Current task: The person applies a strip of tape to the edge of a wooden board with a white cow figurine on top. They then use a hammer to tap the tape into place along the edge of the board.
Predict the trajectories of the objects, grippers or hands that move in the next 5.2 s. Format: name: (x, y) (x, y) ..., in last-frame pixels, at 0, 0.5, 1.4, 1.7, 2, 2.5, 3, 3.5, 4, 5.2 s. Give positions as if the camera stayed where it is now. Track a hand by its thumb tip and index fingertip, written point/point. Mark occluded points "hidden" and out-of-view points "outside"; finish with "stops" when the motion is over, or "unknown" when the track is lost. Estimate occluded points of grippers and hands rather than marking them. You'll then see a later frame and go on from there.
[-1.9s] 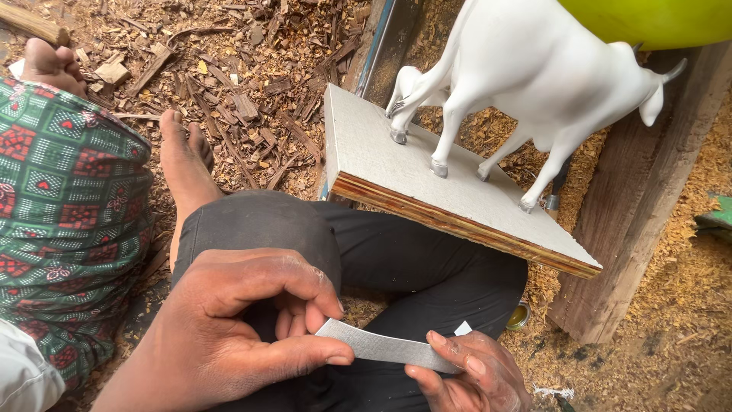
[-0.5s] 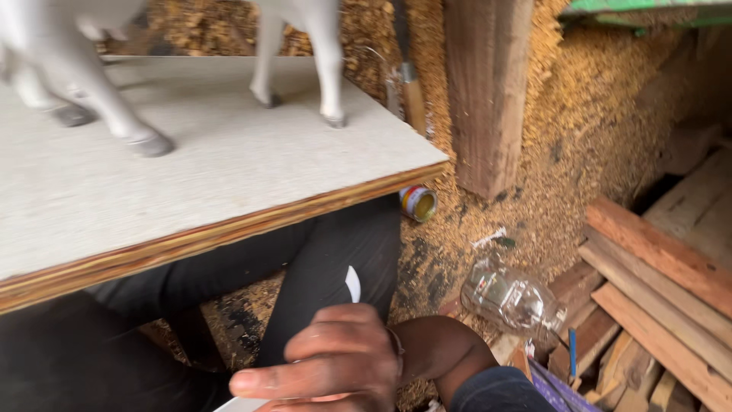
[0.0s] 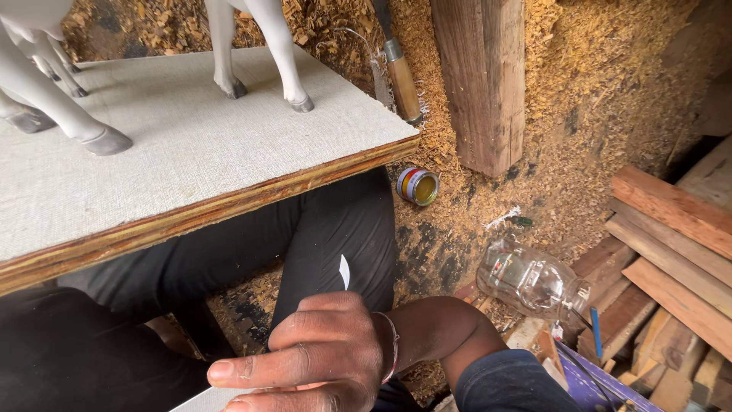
light grey edge-banding tape strip: (217, 399) (202, 405) outside (127, 409) (60, 396) outside outside outside outside outside
right hand: outside/(240, 398) outside/(227, 408) outside outside (119, 402)/outside (63, 377)/outside (81, 340)/(24, 381) (84, 334)/(45, 358) (86, 326)/(50, 351) (103, 316)/(58, 339)

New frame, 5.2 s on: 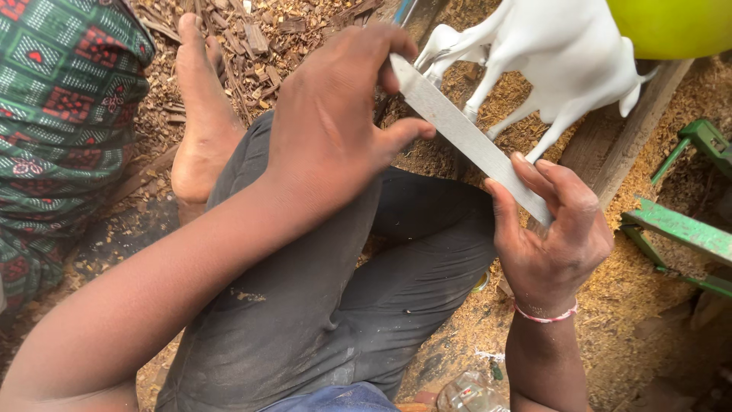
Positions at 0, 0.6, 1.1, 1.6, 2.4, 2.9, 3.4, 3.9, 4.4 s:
light grey edge-banding tape strip: (475, 143) (474, 153) (500, 157) (524, 155) (537, 153) (540, 150) (539, 146) (538, 145) (538, 153)
left hand: (430, 129)/(404, 58) (416, 201)/(430, 127) (437, 154)/(466, 96) (454, 127)/(480, 93) (476, 119)/(490, 98) (490, 122)/(488, 111) (490, 128)/(484, 115) (497, 131)/(507, 116) (497, 130)/(502, 113)
right hand: (487, 179)/(543, 175) (480, 178)/(536, 173) (492, 178)/(548, 171) (500, 173)/(556, 160) (507, 182)/(569, 159) (508, 180)/(579, 159) (512, 174)/(583, 150) (513, 172)/(582, 149) (513, 184)/(582, 162)

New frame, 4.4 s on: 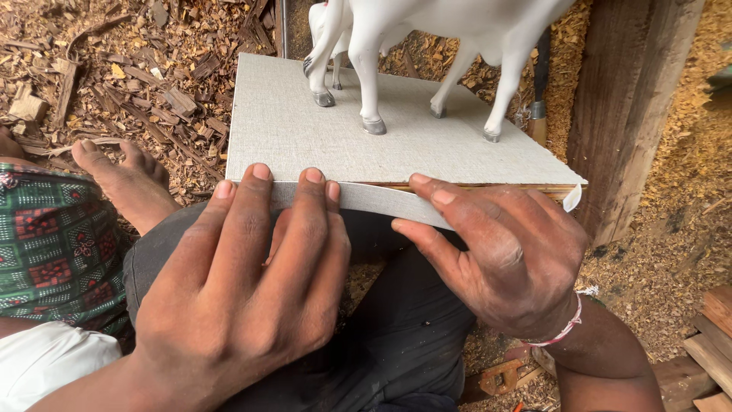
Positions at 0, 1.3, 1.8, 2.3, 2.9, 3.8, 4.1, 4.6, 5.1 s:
light grey edge-banding tape strip: (395, 203) (413, 201) (416, 203) (417, 201) (418, 202) (420, 208) (420, 209) (430, 217) (421, 217)
left hand: (321, 209)/(318, 183) (342, 248)/(357, 193) (363, 224)/(373, 196) (376, 228)/(393, 191) (373, 225)/(394, 191) (382, 276)/(400, 222) (390, 266)/(398, 216) (381, 274)/(389, 226) (223, 234)/(211, 197)
right hand: (399, 234)/(448, 200) (474, 226)/(486, 214) (476, 228)/(490, 213) (474, 226)/(489, 208) (467, 228)/(484, 205) (456, 238)/(474, 208) (461, 232)/(479, 207) (468, 236)/(479, 210) (465, 239)/(483, 213)

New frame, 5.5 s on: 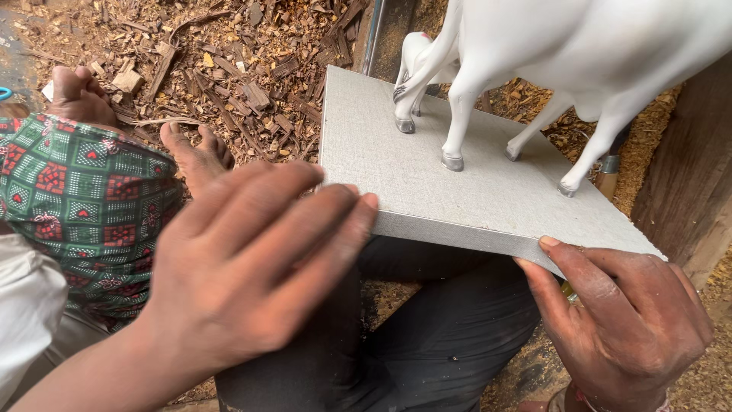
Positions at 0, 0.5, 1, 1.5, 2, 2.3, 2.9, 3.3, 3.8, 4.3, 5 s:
light grey edge-banding tape strip: (494, 240) (498, 239) (497, 237) (502, 232) (531, 236) (535, 238) (478, 219) (479, 235) (479, 241) (480, 243) (505, 267)
left hand: (344, 237)/(364, 199) (375, 235)/(395, 196) (401, 251)/(446, 207) (478, 254)/(507, 210) (501, 258)/(544, 214) (501, 252)/(548, 216) (386, 227)/(362, 158) (367, 226)/(350, 172) (354, 196)/(345, 169) (346, 186)/(341, 168) (498, 264)/(500, 258)
right hand: (527, 268)/(552, 249) (525, 265)/(551, 246) (520, 262)/(553, 245) (527, 259)/(558, 240) (524, 260)/(560, 238) (528, 262)/(562, 241) (510, 249)/(543, 229) (510, 252)/(546, 236) (504, 260)/(537, 244) (502, 264)/(534, 248) (504, 279)/(530, 255)

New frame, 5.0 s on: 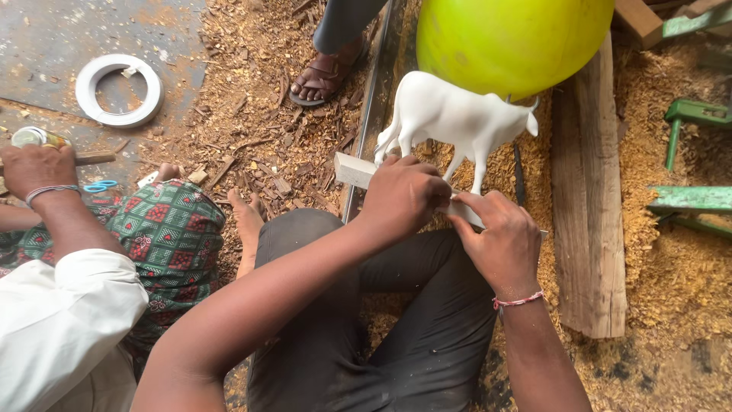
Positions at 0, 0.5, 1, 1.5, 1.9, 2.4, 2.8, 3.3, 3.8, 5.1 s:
light grey edge-banding tape strip: (448, 207) (458, 206) (461, 185) (464, 182) (468, 185) (471, 190) (443, 187) (445, 186) (450, 184) (490, 197)
left hand: (443, 203)/(444, 201) (446, 202)/(449, 199) (449, 173)/(453, 174) (448, 179)/(461, 168) (462, 183)/(470, 166) (463, 181)/(477, 168) (471, 182)/(484, 167) (478, 187)/(484, 174) (474, 193)/(487, 180) (494, 197)/(485, 187)
right hand: (451, 218)/(460, 197) (490, 220)/(510, 214) (504, 204)/(521, 193) (504, 204)/(518, 196) (506, 212)/(517, 205) (499, 214)/(512, 206) (500, 212)/(511, 203) (498, 207)/(510, 199) (500, 201)/(513, 194) (527, 222)/(570, 206)

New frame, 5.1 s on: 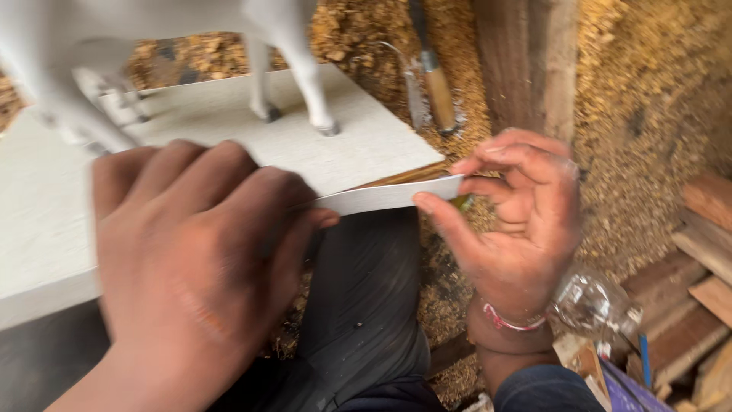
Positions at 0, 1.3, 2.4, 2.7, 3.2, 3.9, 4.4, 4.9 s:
light grey edge-banding tape strip: (320, 207) (266, 222) (250, 231) (244, 232) (231, 236) (223, 237) (224, 232) (211, 255)
left hand: (324, 213)/(290, 210) (326, 225)/(344, 189) (336, 206)/(366, 180) (352, 218)/(374, 179) (344, 204)/(391, 170) (341, 216)/(384, 170) (328, 215)/(370, 177) (260, 307)/(260, 253)
right hand: (420, 194)/(492, 145) (410, 188)/(436, 180) (408, 188)/(476, 153) (405, 188)/(486, 159) (406, 182)/(486, 151) (421, 155)/(413, 139) (445, 158)/(454, 87) (417, 175)/(452, 97)

